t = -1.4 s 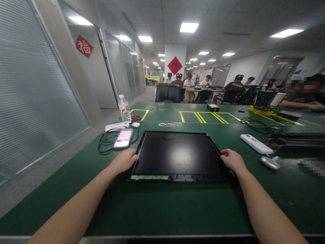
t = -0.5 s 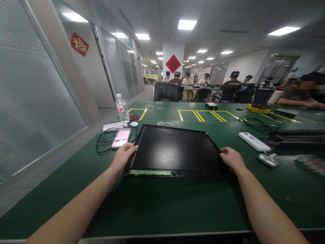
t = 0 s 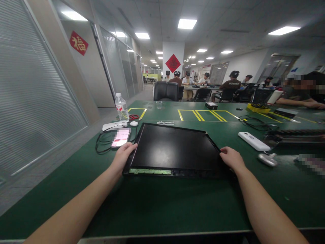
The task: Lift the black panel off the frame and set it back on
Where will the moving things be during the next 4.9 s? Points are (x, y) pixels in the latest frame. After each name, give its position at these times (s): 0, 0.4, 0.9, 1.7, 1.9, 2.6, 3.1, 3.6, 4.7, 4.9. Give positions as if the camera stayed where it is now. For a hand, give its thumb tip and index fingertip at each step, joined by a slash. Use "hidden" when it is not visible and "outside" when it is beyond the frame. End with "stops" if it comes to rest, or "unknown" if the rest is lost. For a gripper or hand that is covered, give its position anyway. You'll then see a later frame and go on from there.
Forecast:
thin black panel: (176, 148) (176, 148) (177, 149) (176, 149) (176, 146) (177, 139) (188, 140) (219, 131) (238, 136) (238, 136)
left hand: (138, 145)/(132, 148) (139, 145)/(135, 143) (142, 148)/(141, 146) (141, 147)/(141, 146) (143, 149)/(141, 144) (133, 144)/(134, 139) (140, 144)/(142, 144) (146, 153)/(145, 150) (147, 157)/(148, 155) (147, 157)/(148, 155)
right hand: (222, 154)/(220, 152) (221, 154)/(220, 152) (221, 154)/(219, 152) (221, 154)/(218, 152) (220, 153)/(219, 149) (222, 141)/(216, 138) (237, 143)/(230, 136) (238, 144)/(243, 139) (240, 146)/(252, 146) (239, 148)/(250, 146)

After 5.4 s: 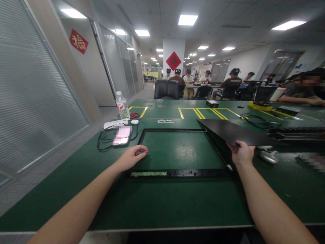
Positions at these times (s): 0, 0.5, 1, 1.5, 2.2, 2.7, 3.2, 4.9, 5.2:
thin black panel: (237, 132) (204, 128) (187, 136) (173, 141) (172, 143) (174, 144) (177, 146) stops
left hand: (148, 154)/(148, 152) (132, 139)/(135, 138) (128, 138)/(137, 137) (127, 140)/(132, 131) (129, 141)/(134, 131) (132, 143)/(134, 134) (138, 147)/(139, 137) unknown
right hand: (237, 142)/(249, 139) (235, 140)/(235, 133) (234, 142)/(227, 132) (219, 147)/(211, 142) (220, 145)/(218, 141) (222, 144)/(222, 142) (223, 144)/(224, 144) (218, 148)/(216, 148) (218, 148)/(217, 149)

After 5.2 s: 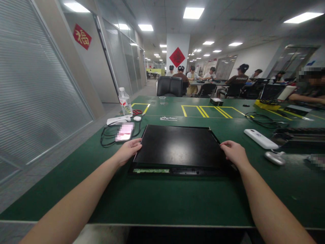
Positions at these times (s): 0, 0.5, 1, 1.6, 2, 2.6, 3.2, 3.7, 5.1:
left hand: (145, 146)/(144, 140) (145, 146)/(144, 141) (144, 144)/(144, 138) (146, 147)/(144, 142) (146, 148)/(145, 145) (144, 149)/(145, 145) (145, 154)/(145, 142) (145, 158)/(146, 142) (135, 166)/(147, 149)

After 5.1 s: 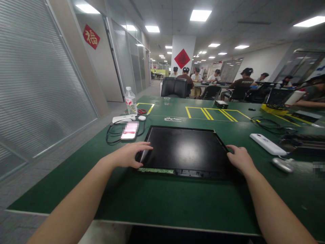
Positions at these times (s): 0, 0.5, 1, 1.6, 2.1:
left hand: (140, 165)/(152, 149) (141, 164)/(153, 150) (140, 164)/(153, 150) (147, 150)/(147, 143) (146, 148)/(140, 152)

